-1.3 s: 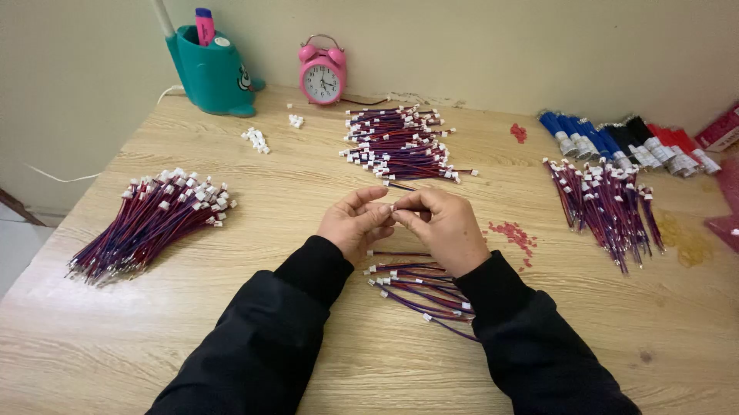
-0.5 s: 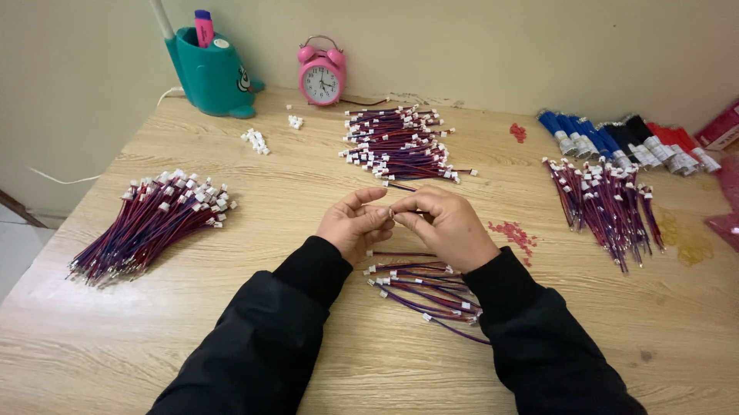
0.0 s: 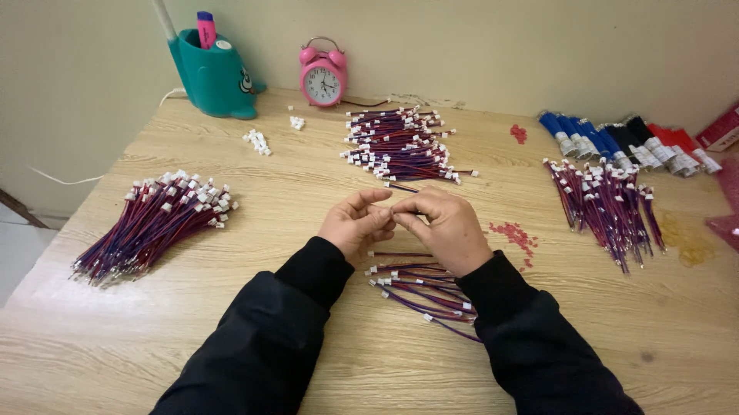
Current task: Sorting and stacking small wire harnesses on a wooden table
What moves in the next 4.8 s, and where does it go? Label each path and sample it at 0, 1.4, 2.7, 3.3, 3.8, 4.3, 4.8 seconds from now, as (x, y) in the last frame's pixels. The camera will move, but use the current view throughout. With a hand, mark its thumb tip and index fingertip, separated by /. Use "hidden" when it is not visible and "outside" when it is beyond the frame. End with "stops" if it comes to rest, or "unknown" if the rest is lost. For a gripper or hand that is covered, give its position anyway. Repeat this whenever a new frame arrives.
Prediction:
red and blue wire harness: (409, 214) (410, 255) stops
red and blue wire harness: (410, 190) (411, 196) (404, 210) (406, 211) (407, 211) (410, 209) (432, 212)
red and blue wire harness: (460, 333) (460, 333) (460, 333) (472, 337) (415, 317) (423, 318) (423, 318)
left hand: (390, 213)/(388, 195) (372, 201)/(362, 185) (373, 207)/(373, 201) (374, 205)/(377, 203) (374, 207)/(377, 203) (374, 206)/(376, 199) (396, 213)/(397, 207)
right hand: (395, 215)/(389, 211) (420, 200)/(429, 197) (517, 268)/(520, 264) (499, 361)/(490, 348) (427, 330)/(425, 321) (471, 227)/(466, 210) (479, 255)/(478, 244)

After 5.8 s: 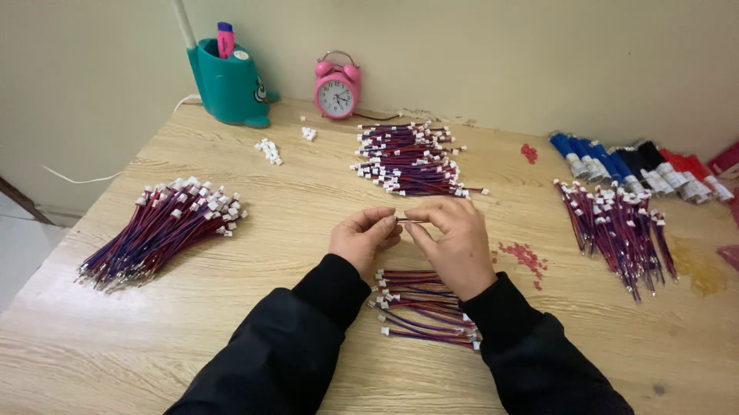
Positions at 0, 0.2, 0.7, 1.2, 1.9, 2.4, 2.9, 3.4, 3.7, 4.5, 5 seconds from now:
red and blue wire harness: (416, 221) (417, 227) (419, 231) (420, 233) (419, 232) (420, 235) (414, 271) stops
red and blue wire harness: hidden hidden hidden hidden hidden hidden hidden (422, 193) (417, 209) (416, 226) (416, 230)
left hand: (392, 219)/(390, 211) (397, 225)/(391, 211) (400, 228)/(392, 212) (401, 229)/(393, 212) (403, 232)/(398, 209) (409, 235)/(407, 212) (392, 226)/(395, 221) (389, 220)/(391, 209) (387, 213)/(383, 202) (387, 224)/(383, 214) (389, 224)/(385, 214)
right hand: (406, 225)/(404, 218) (406, 227)/(403, 221) (406, 234)/(407, 223) (405, 232)/(403, 227) (413, 234)/(408, 227) (415, 238)/(408, 229) (440, 193)/(440, 185) (437, 186)/(435, 181) (432, 210)/(431, 202) (503, 264)/(501, 258) (503, 247)/(500, 243)

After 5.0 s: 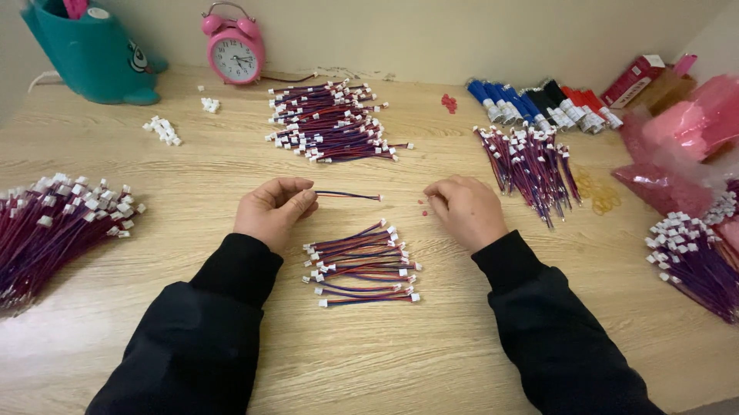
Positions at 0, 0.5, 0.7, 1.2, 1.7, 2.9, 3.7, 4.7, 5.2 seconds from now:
red and blue wire harness: (345, 194) (345, 197) (345, 198) (338, 196) (332, 196) (333, 192) (334, 194) (339, 194) (346, 217)
right hand: (432, 198)/(428, 194) (416, 200)/(425, 201) (412, 191)/(423, 191) (337, 191)/(334, 179) (331, 184)/(331, 180) (317, 193)/(312, 188) (315, 196)/(312, 191) (325, 197)/(317, 189) (340, 212)/(336, 203)

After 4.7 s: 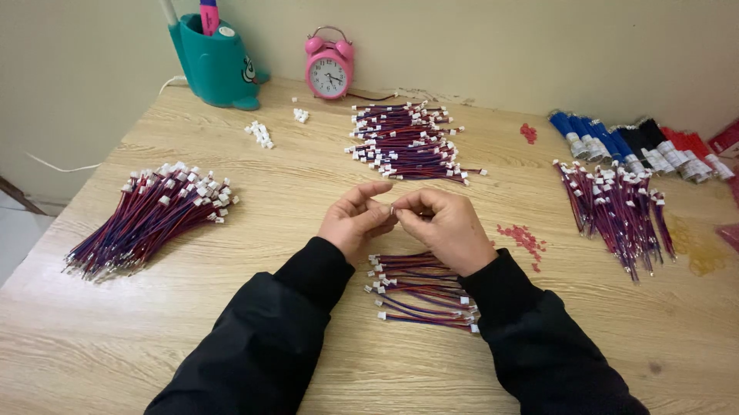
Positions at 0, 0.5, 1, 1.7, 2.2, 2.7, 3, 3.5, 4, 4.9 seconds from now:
red and blue wire harness: (409, 212) (412, 235) (406, 249) stops
red and blue wire harness: hidden hidden (411, 173) (405, 183) (409, 192) (417, 203) stops
red and blue wire harness: hidden hidden hidden hidden (419, 177) (440, 194) stops
left hand: (393, 209)/(388, 186) (382, 217)/(383, 184) (380, 208)/(383, 189) (380, 195)/(380, 186) (379, 200)/(381, 188) (382, 207)/(383, 194) stops
right hand: (400, 214)/(394, 205) (411, 230)/(408, 220) (413, 176)/(414, 170) (408, 185)/(413, 183) (418, 179)/(412, 170) (496, 231)/(498, 220) (493, 247)/(493, 242) (489, 237)/(489, 232) (500, 219)/(500, 221) (481, 239)/(484, 237)

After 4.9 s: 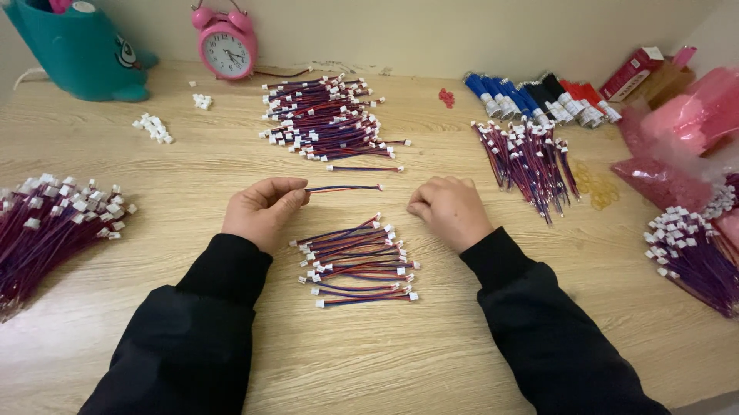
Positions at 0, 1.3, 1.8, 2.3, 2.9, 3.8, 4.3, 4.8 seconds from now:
red and blue wire harness: (343, 187) (322, 189) (328, 185) (330, 190) (330, 194) (333, 193) (335, 195) (340, 229)
red and blue wire harness: (365, 168) (365, 168) (365, 168) (365, 168) (365, 168) (365, 168) (365, 168) (349, 166)
left hand: (304, 193)/(304, 182) (308, 188)/(307, 177) (313, 190)/(302, 172) (317, 194)/(307, 175) (317, 197)/(306, 175) (316, 195)/(306, 171) (319, 201)/(311, 172) (309, 197)/(310, 180)
right hand: (410, 209)/(413, 206) (323, 191)/(325, 174) (316, 188)/(311, 176) (312, 193)/(309, 189) (311, 197)/(308, 193) (323, 197)/(313, 190) (322, 203)/(311, 193) (352, 169)/(354, 164)

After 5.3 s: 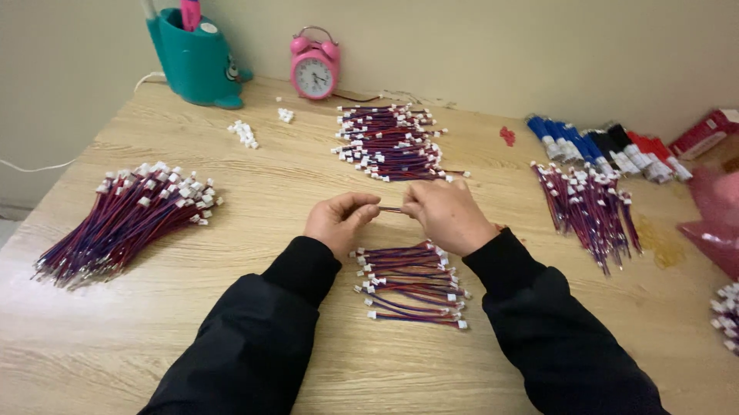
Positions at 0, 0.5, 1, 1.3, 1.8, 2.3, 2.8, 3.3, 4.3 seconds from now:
red and blue wire harness: (402, 210) (414, 206) (415, 209) (415, 210) (414, 212) (398, 217) (382, 207) (389, 201) (389, 206)
left hand: (375, 208)/(375, 196) (368, 200)/(369, 195) (371, 207)/(372, 199) (371, 205)/(371, 199) (374, 208)/(374, 201) (370, 205)/(371, 196) (371, 202)/(369, 193) (369, 198)/(360, 185) (370, 202)/(361, 186)
right hand: (402, 206)/(409, 208) (486, 241)/(487, 234) (474, 245)/(482, 247) (487, 229)/(491, 227) (477, 244)/(483, 248) (458, 213)/(454, 199) (387, 204)/(386, 192) (384, 204)/(380, 192) (373, 207)/(373, 199)

